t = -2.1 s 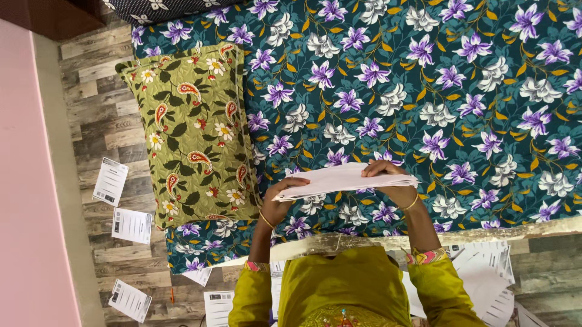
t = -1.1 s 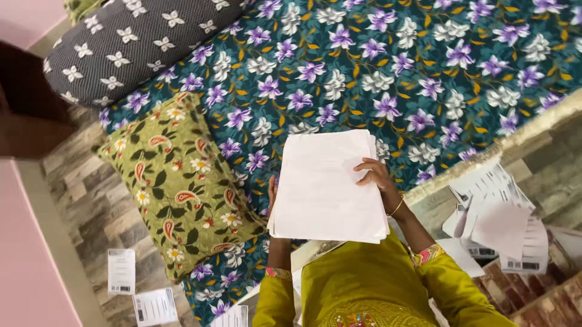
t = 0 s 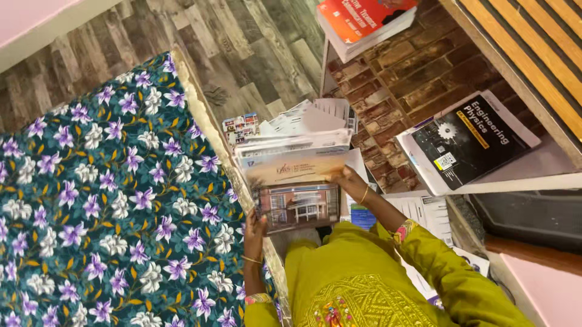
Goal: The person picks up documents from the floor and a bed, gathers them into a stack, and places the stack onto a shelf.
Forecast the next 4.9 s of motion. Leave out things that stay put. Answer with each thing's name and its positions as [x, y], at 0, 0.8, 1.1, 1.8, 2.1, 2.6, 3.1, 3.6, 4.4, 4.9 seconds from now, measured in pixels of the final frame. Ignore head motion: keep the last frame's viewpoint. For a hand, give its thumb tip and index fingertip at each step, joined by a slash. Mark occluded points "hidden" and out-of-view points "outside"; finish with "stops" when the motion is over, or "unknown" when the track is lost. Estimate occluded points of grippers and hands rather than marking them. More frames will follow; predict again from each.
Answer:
stack of papers with building brochure: [296, 182] [321, 136] [339, 133] [398, 86] stops
left hand: [261, 220]/[254, 210] [288, 133]/[289, 127] [300, 131]/[299, 123] [357, 89]/[356, 78] [359, 86]/[360, 74] [363, 83]/[364, 69] [365, 106]/[384, 73] [373, 92]/[397, 83] [372, 92]/[398, 84] [377, 89]/[400, 83]
right hand: [330, 180]/[327, 175] [345, 150]/[353, 142] [357, 152]/[374, 149] [401, 108]/[431, 105] [390, 117]/[412, 119] [394, 120]/[408, 127] [373, 115]/[404, 103] [385, 121]/[397, 93] [377, 118]/[399, 94] [394, 119]/[401, 96]

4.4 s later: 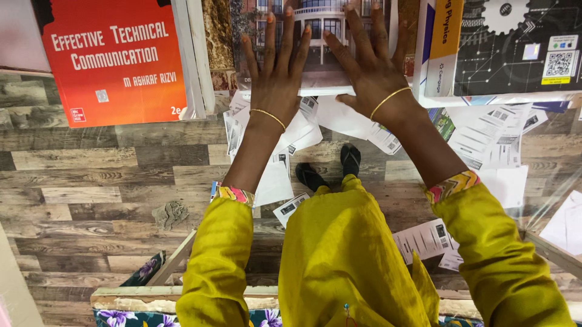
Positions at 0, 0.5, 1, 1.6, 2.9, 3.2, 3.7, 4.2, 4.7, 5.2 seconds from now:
left hand: [287, 79]/[304, 24] [284, 64]/[307, 22] [279, 69]/[307, 24] [280, 67]/[302, 25] [302, 35]/outside [288, 175]/[276, 153] [351, 266]/[346, 242] [453, 255]/[446, 224] outside outside
right hand: [339, 98]/[327, 35] [360, 65]/[330, 31] [362, 69]/[332, 35] [339, 87]/[330, 28] [323, 37]/outside [371, 190]/[371, 182] [429, 284]/[428, 277] [476, 303]/[473, 293] [564, 310]/[547, 302] [576, 301]/[560, 295]

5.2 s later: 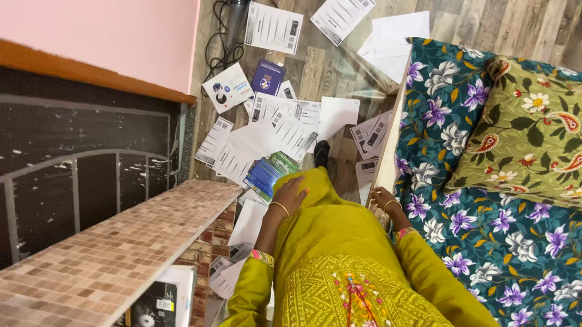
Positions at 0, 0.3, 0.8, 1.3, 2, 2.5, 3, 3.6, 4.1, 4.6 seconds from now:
left hand: [306, 191]/[302, 177] [304, 151]/[300, 138] outside outside outside outside outside/[337, 2] [304, 69]/[299, 79] [301, 112]/[289, 127] [309, 120]/[300, 132]
right hand: [368, 189]/[368, 188] [380, 154]/[380, 154] [391, 115]/[391, 119] [417, 37]/[413, 43] outside [328, 6]/[329, 16] [331, 52]/[335, 60] [272, 89]/[261, 91] [271, 134]/[266, 135] [272, 90]/[273, 102]

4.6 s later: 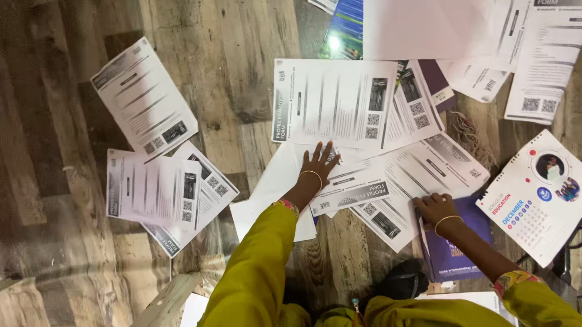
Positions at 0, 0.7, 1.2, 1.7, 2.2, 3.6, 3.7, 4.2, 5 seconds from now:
blue NIIMS diary: [455, 236] [343, 87] [204, 57] [228, 39] [244, 53] [264, 81] [296, 113] [318, 129] [319, 122]
white and maroon long notebook: [435, 86] [435, 86] [435, 86] [424, 99] [412, 94] [323, 158] [339, 178] stops
printed profile evaluation form: [335, 103] [335, 103] [311, 132] [258, 171] stops
printed profile evaluation form: [409, 111] [409, 111] [397, 120] [358, 117] stops
left hand: [328, 186]/[339, 158] [256, 70]/[267, 69] [176, 96]/[183, 92] [182, 72]/[191, 69] [202, 78]/[206, 73] [202, 85]/[207, 78] [240, 99]/[246, 96] [301, 154]/[289, 117] [311, 204]/[303, 165]
right hand: [426, 225]/[416, 200] [408, 41]/[412, 32] [343, 147]/[364, 114] [418, 100]/[449, 94] [413, 105]/[423, 112] [341, 128]/[337, 134] [387, 85]/[358, 96] [341, 195]/[341, 192] [319, 218]/[323, 209]

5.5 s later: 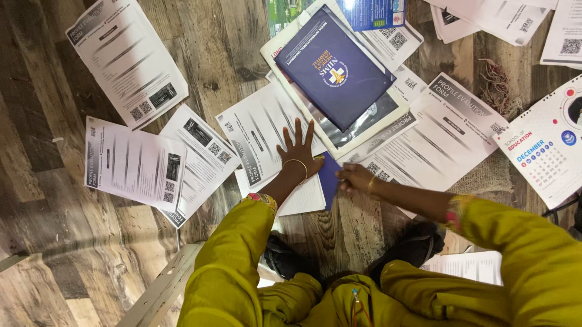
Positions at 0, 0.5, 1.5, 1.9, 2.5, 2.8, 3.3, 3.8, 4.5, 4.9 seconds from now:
blue NIIMS diary: [334, 68] [334, 68] [328, 81] [289, 63] [292, 64] [296, 83] hidden hidden [267, 72] hidden
white and maroon long notebook: [364, 125] [364, 125] [364, 125] [364, 125] [354, 124] [350, 140] [374, 10] [348, 5] [282, 13] [281, 62]
blue Noida University diary: [329, 180] [417, 185] [457, 53] [331, 63] [340, 61] [341, 82] [394, 50] [381, 47] [326, 91] [314, 116]
green and blue brochure: [350, 13] [350, 13] [350, 13] [350, 13] [350, 13] [350, 13] [350, 13] [350, 13] [350, 13] outside
left hand: [323, 162]/[312, 121] [310, 161]/[304, 128] [305, 91]/[313, 90] [349, 67]/[348, 54] [310, 98]/[295, 97] [317, 103]/[298, 101] [360, 85]/[337, 66] [337, 74]/[300, 33] [294, 67]/[275, 57] [287, 110]/[266, 101]
right hand: [337, 172]/[340, 179] [435, 163]/[442, 166] [526, 51]/[532, 51] [359, 69]/[368, 28] [361, 68]/[379, 32] [355, 87]/[380, 73] [390, 78]/[398, 48] [394, 59]/[398, 38] [358, 71]/[366, 41] [368, 55]/[368, 35]

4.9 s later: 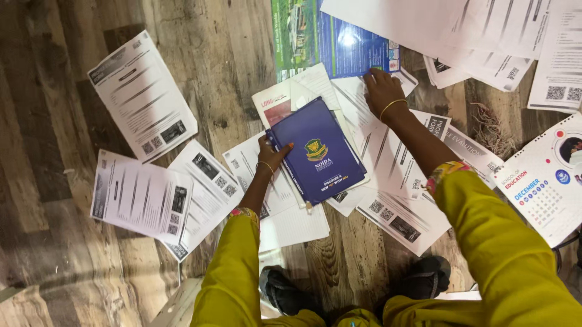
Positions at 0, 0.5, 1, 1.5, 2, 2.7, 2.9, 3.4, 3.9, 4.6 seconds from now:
white and maroon long notebook: [286, 102] [285, 99] [286, 99] [269, 106] [252, 112] [281, 77] [293, 96] [280, 109] [235, 20] [57, 100]
blue Noida University diary: [317, 151] [317, 150] [318, 150] [312, 184] [320, 203] [356, 204] [351, 211] hidden hidden [222, 216]
green and blue brochure: [335, 38] [332, 32] [347, 26] [305, 137] [316, 136] [370, 110] [368, 130] [358, 93] [347, 14] [242, 71]
white December desk calendar: [544, 182] [544, 182] [544, 182] [544, 182] [544, 182] outside outside [352, 155] [321, 96] [174, 124]
printed profile evaluation form: [356, 98] [356, 98] [356, 98] [356, 98] [356, 98] [356, 98] [356, 98] [356, 98] [356, 98] [390, 99]
printed profile evaluation form: [396, 156] [396, 156] [396, 156] [396, 156] [396, 156] [396, 156] [396, 156] [396, 156] [395, 148] [463, 81]
printed profile evaluation form: [426, 195] [426, 195] [426, 195] [426, 195] [426, 195] [426, 195] [426, 195] [426, 195] [443, 186] [471, 160]
left hand: [291, 145]/[271, 136] [291, 144]/[269, 135] [291, 144]/[268, 135] [273, 120]/[281, 128] [294, 143]/[288, 139] [327, 131]/[322, 120] [334, 144]/[331, 139] [297, 137]/[304, 133] [304, 122]/[290, 106] [181, 165]/[152, 156]
right hand: [367, 96]/[366, 78] [356, 76]/[358, 49] [363, 73]/[364, 70] [303, 167]/[308, 151] [330, 187]/[329, 152] [555, 214]/[548, 210] [581, 212]/[581, 194] [374, 203]/[370, 200] [381, 197]/[398, 170] [367, 159]/[359, 133]

